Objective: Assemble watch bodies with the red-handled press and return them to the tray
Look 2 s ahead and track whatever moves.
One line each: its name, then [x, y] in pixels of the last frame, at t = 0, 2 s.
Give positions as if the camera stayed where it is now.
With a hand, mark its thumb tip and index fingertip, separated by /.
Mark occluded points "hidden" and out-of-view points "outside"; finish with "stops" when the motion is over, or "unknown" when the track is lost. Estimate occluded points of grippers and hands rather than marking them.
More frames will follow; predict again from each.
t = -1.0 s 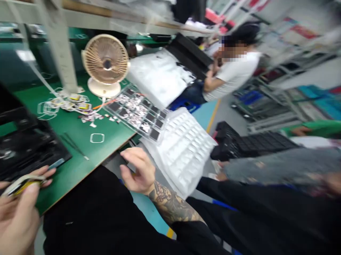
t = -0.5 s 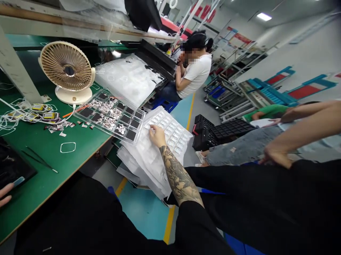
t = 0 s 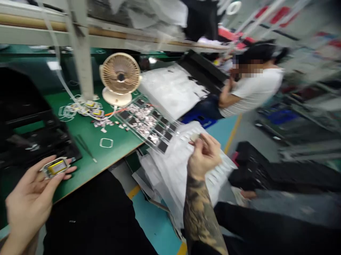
white watch back cover: [195, 137] [62, 169]
left hand: [68, 172]/[57, 156] [67, 173]/[63, 163]

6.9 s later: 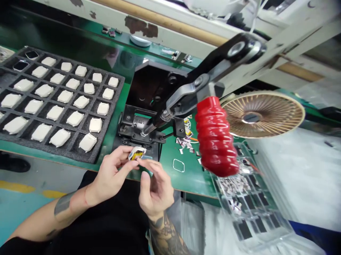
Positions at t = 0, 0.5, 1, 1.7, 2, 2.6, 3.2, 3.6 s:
white watch body with yellow battery: [137, 154] [140, 164] [138, 166] [140, 166] [139, 168] [141, 170] [140, 168] [140, 166]
left hand: [137, 162]/[139, 152] [139, 170]/[140, 165] [133, 165]/[142, 164] [134, 168]/[143, 167] [135, 169]/[143, 168] [136, 170]/[144, 167] [132, 169]/[144, 166] [134, 171]/[143, 167]
right hand: [145, 171]/[146, 163] [143, 166]/[142, 161] [144, 167]/[139, 166] [148, 169]/[139, 166] [146, 169]/[140, 168] [142, 172]/[140, 166] [145, 177]/[140, 173] [156, 181]/[148, 179]

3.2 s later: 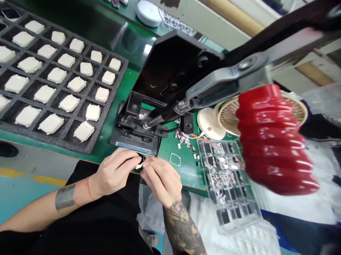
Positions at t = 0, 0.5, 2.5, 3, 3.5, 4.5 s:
white watch body with yellow battery: [140, 161] [140, 159] hidden hidden [139, 151] [132, 157]
right hand: [143, 170]/[140, 167] [153, 174]/[147, 173] unknown

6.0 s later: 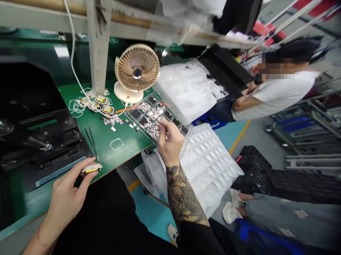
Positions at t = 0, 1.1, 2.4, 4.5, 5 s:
white watch body with yellow battery: [92, 169] [94, 167] [100, 141] hidden hidden
blue plastic stool: hidden hidden [72, 217] [78, 234] [74, 250]
left hand: [94, 171]/[94, 160] [95, 168]/[97, 160] [47, 215]/[42, 201] outside outside
right hand: [161, 127]/[156, 126] [100, 163]/[88, 162] [116, 168]/[115, 148] [67, 241]/[65, 235] unknown

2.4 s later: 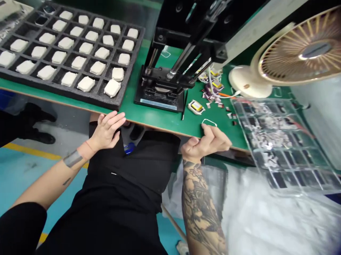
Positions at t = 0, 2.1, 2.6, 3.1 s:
blue plastic stool: [129, 148] [110, 167] [101, 173] [101, 173]
left hand: [118, 133]/[122, 122] [39, 243]/[35, 251] [44, 195]/[41, 190] [53, 183]/[58, 181]
right hand: [194, 140]/[201, 125] [101, 165]/[100, 160] unknown

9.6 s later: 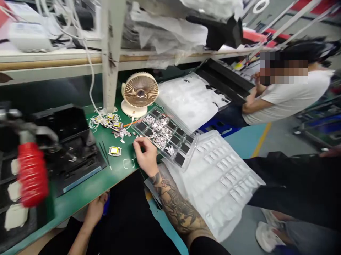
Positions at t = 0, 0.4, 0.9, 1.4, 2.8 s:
white watch body with yellow battery: [115, 151] [115, 151] [115, 151] [115, 151] [122, 153]
right hand: [136, 142]/[134, 142] [179, 150]/[176, 148] [153, 153]/[149, 150] [122, 149]/[122, 145] [132, 144]/[128, 144]

